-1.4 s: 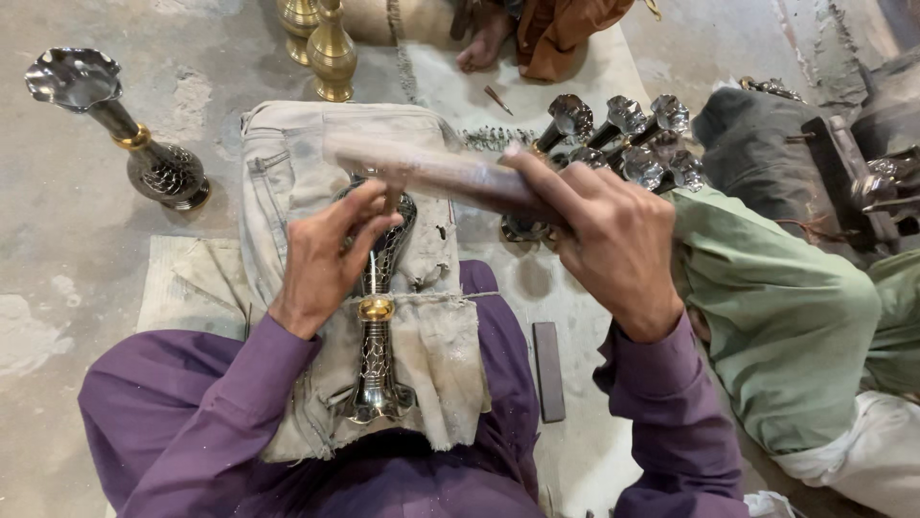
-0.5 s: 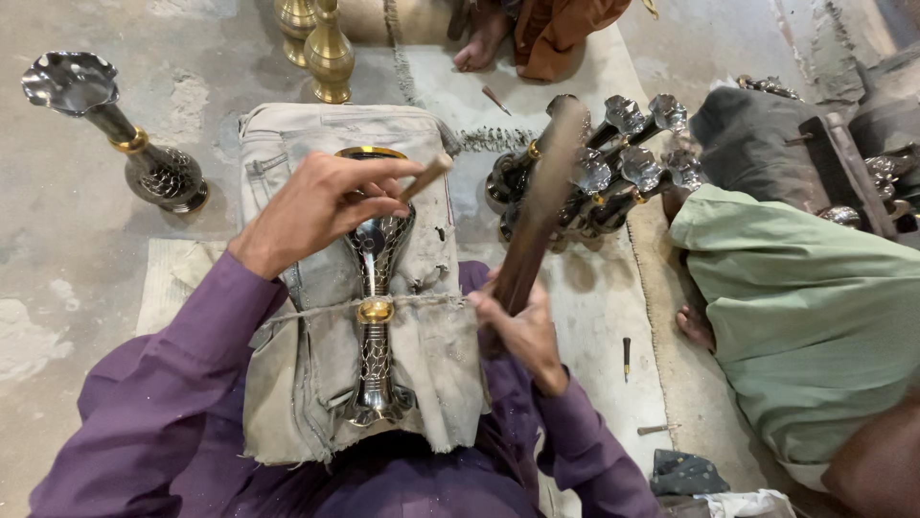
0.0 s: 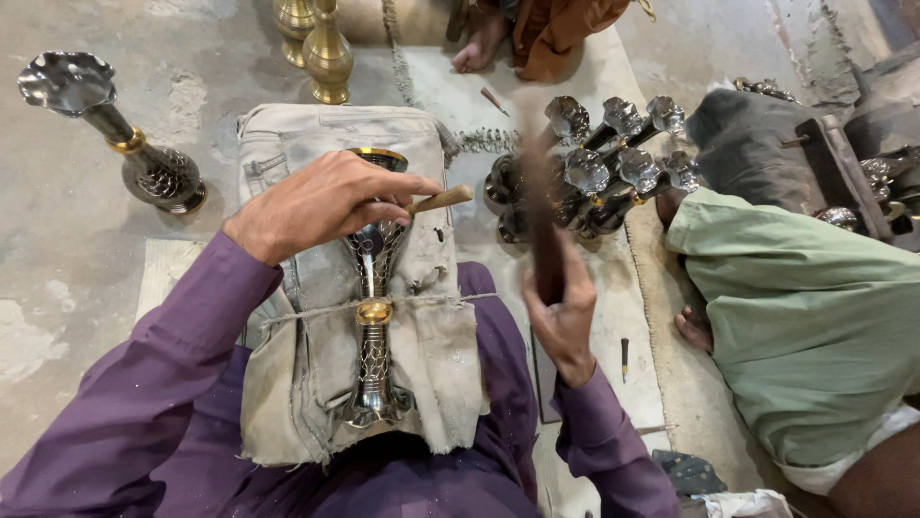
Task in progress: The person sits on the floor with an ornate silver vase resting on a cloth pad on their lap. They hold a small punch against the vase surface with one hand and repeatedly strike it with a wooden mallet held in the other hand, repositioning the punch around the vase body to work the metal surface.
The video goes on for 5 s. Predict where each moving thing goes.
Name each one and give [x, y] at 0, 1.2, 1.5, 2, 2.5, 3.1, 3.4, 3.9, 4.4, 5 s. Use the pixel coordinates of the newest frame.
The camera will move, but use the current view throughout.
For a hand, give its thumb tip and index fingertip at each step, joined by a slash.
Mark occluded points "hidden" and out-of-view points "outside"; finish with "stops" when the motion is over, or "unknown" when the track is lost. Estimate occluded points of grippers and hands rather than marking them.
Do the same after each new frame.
wooden mallet stick: [540, 201] [428, 117] [408, 129] [412, 110] [383, 95] [449, 90] [472, 90] [507, 205] [523, 172] [503, 62]
small punch: [437, 200] [349, 177] [334, 187] [326, 182] [339, 177] [375, 169] [380, 167] [425, 164] [433, 172] [375, 150]
left hand: [409, 217]/[438, 183] [366, 205]/[341, 166] [362, 213]/[328, 172] [361, 202]/[323, 174] [370, 200]/[333, 164] [384, 204]/[365, 163] [389, 203]/[373, 159] [405, 194]/[424, 144] [410, 204]/[428, 158] [387, 190]/[367, 144]
right hand: [527, 271]/[557, 222] [539, 147]/[487, 93] [514, 145]/[458, 79] [513, 139]/[454, 55] [511, 127]/[441, 59] [549, 160]/[528, 76] [555, 167]/[535, 108] [528, 248]/[527, 187] [566, 221]/[569, 160] [555, 141]/[530, 70]

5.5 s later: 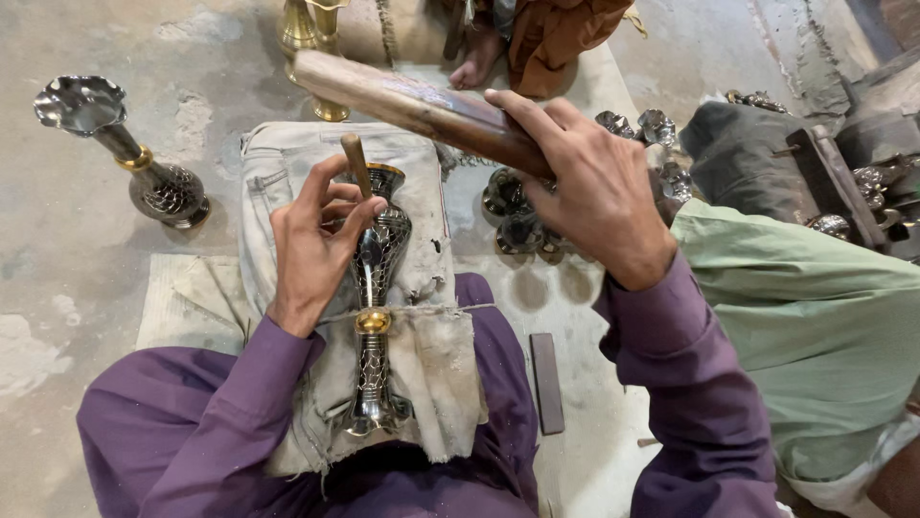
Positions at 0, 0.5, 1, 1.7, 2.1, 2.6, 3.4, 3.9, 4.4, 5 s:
wooden mallet stick: [438, 118] [431, 108] [479, 101] [474, 261] [329, 447] [393, 386] [518, 150] [422, 126] [458, 117] [476, 143]
small punch: [358, 167] [364, 169] [393, 162] [301, 246] [309, 343] [304, 301] [360, 171] [358, 176] [382, 168] [410, 172]
left hand: [381, 201]/[354, 158] [384, 199]/[358, 157] [392, 201]/[385, 150] [330, 278]/[302, 239] [348, 365]/[319, 336] [338, 336]/[311, 301] [385, 204]/[357, 165] [383, 205]/[353, 166] [391, 205]/[377, 158] [402, 207]/[405, 162]
right hand: [538, 166]/[498, 90] [524, 130]/[488, 78] [549, 159]/[536, 104] [480, 340]/[479, 299] [401, 468]/[389, 420] [420, 442]/[425, 401] [518, 255]/[545, 194] [522, 174]/[490, 101] [546, 186]/[522, 96] [548, 214]/[541, 132]

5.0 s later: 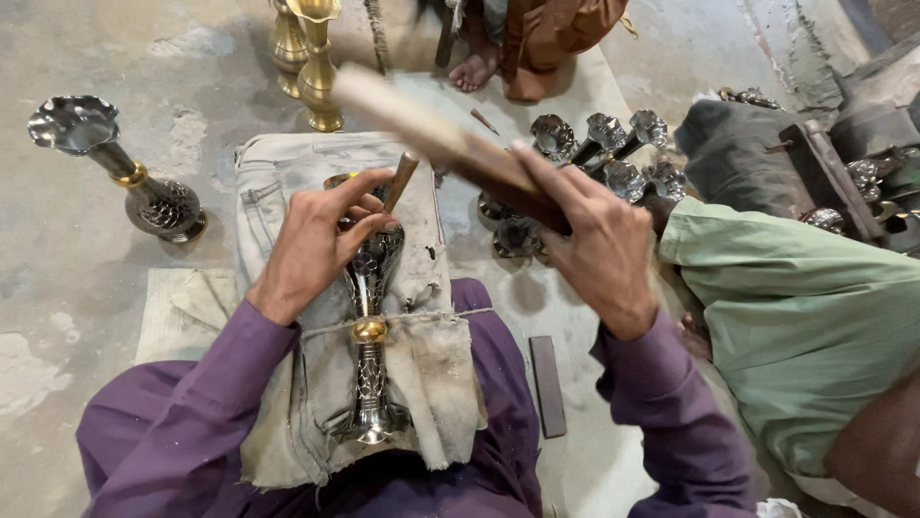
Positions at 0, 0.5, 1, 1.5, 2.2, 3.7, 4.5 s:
wooden mallet stick: [463, 152] [507, 193] [513, 244] [500, 258] [488, 183] [406, 163] [505, 178]
small punch: [398, 183] [423, 205] [434, 226] [417, 207] [376, 186] [354, 197] [401, 217]
left hand: [391, 218]/[393, 173] [401, 236]/[420, 189] [406, 244]/[434, 214] [397, 233]/[420, 196] [365, 223]/[373, 172] [354, 228]/[342, 180] [378, 244]/[395, 199]
right hand: [537, 220]/[526, 140] [537, 269]/[549, 202] [521, 298]/[548, 254] [515, 322]/[527, 273] [555, 237]/[539, 169] [515, 194]/[469, 130] [520, 260]/[536, 196]

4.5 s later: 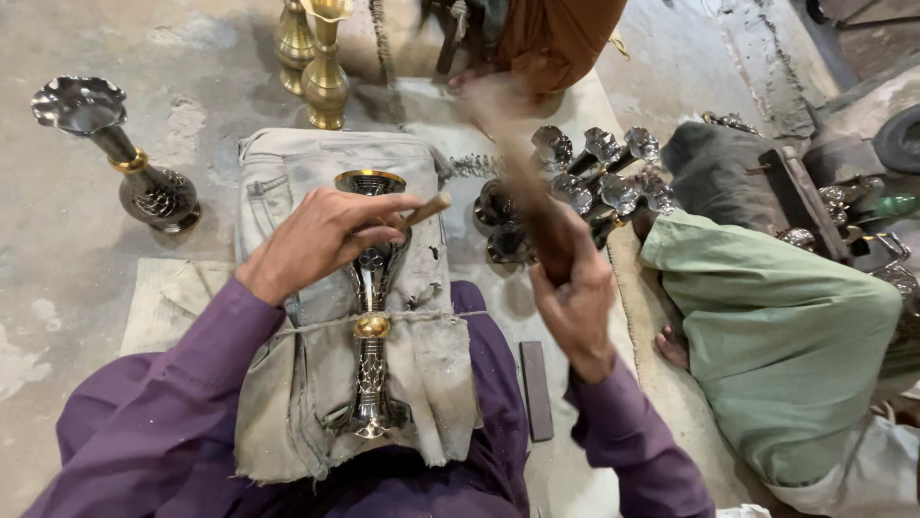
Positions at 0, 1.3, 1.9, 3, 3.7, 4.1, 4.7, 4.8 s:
wooden mallet stick: [525, 180] [515, 178] [499, 151] [430, 163] [385, 130] [418, 152] [490, 223] [465, 228]
small punch: [424, 211] [402, 191] [405, 192] [354, 193] [343, 198] [376, 200] [411, 227] [407, 235]
left hand: [401, 237]/[419, 195] [382, 222]/[399, 174] [386, 223]/[400, 179] [360, 221]/[344, 178] [360, 225]/[338, 187] [366, 230]/[366, 185] [385, 252]/[408, 214] [384, 255]/[409, 220]
right hand: [534, 259]/[554, 198] [547, 257]/[550, 198] [531, 236]/[521, 164] [516, 175]/[473, 122] [485, 178]/[444, 128] [507, 210]/[493, 149] [515, 254]/[520, 222] [513, 251]/[522, 226]

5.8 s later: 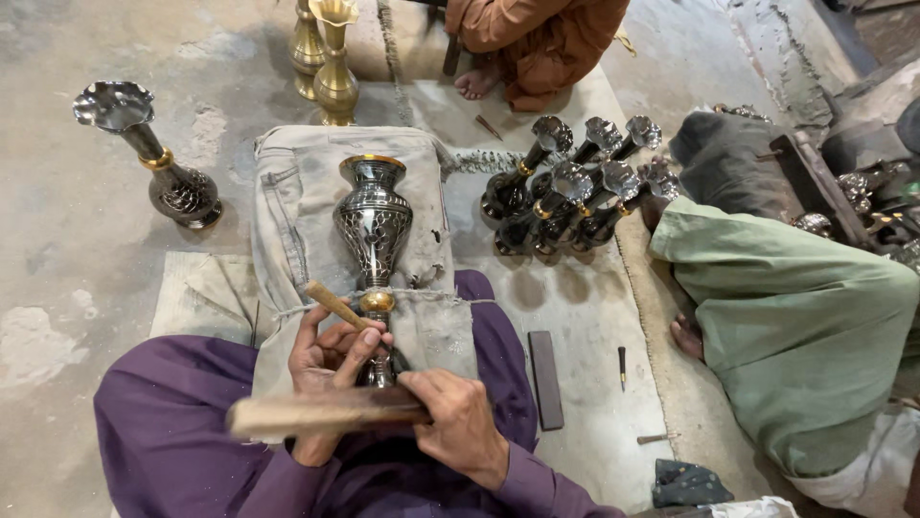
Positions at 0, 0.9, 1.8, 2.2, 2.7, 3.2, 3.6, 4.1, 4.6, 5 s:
wooden mallet stick: [338, 413] [489, 217] [524, 166] [484, 163] [460, 167] [428, 148] [386, 89] [404, 117] [520, 192] [474, 213]
small punch: [339, 308] [414, 167] [430, 178] [424, 176] [405, 175] [370, 172] [350, 176] [376, 177] [406, 203] [413, 212]
left hand: [368, 332]/[343, 302] [399, 194]/[410, 152] [410, 203]/[429, 167] [402, 202]/[419, 162] [387, 204]/[398, 158] [367, 197]/[362, 158] [364, 203]/[345, 167] [367, 205]/[368, 167] [384, 221]/[406, 187] [384, 226]/[409, 206]
right hand: [418, 419]/[401, 375] [464, 300]/[477, 275] [538, 254]/[546, 192] [534, 235]/[534, 169] [525, 219]/[520, 161] [519, 196]/[486, 130] [474, 168]/[439, 104] [491, 194]/[474, 138] [513, 251]/[526, 210] [503, 277]/[512, 242]

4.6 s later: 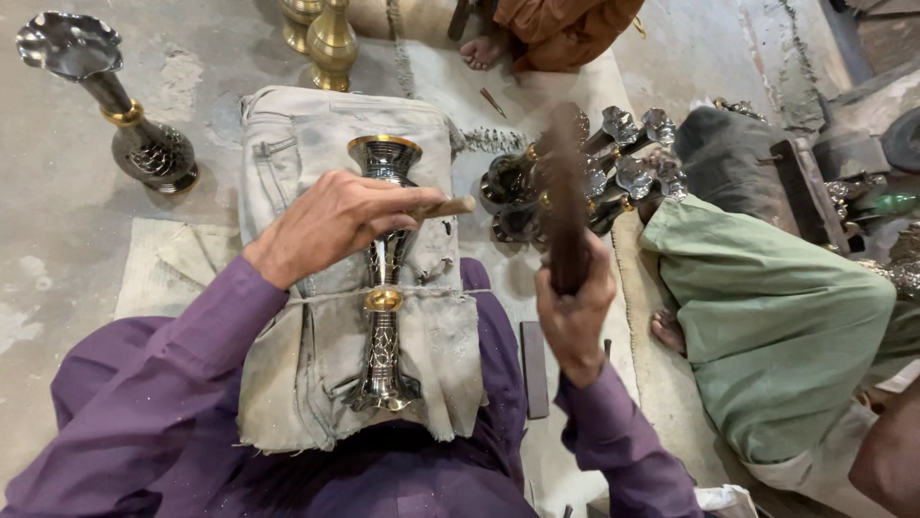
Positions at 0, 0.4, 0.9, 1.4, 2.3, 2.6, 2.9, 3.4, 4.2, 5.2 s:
wooden mallet stick: [565, 201] [503, 214] [492, 225] [514, 196] [537, 148] [465, 163] [455, 150] [403, 143] [366, 148] [449, 193]
small punch: [444, 209] [448, 217] [435, 190] [440, 192] [411, 181] [402, 183] [391, 175] [357, 183] [335, 193] [403, 214]
left hand: [416, 226]/[446, 190] [413, 230]/[443, 209] [413, 215]/[443, 167] [414, 216]/[442, 172] [390, 210]/[403, 164] [383, 207]/[392, 160] [372, 207]/[377, 161] [362, 205]/[348, 162] [356, 209]/[332, 177] [380, 231]/[396, 200]
right hand: [548, 264]/[573, 224] [528, 285]/[543, 250] [527, 286]/[529, 230] [550, 255]/[572, 198] [558, 223]/[578, 172] [558, 208]/[548, 157] [552, 187]/[529, 131] [498, 155]/[469, 107] [449, 138]/[398, 94] [534, 214]/[527, 178]

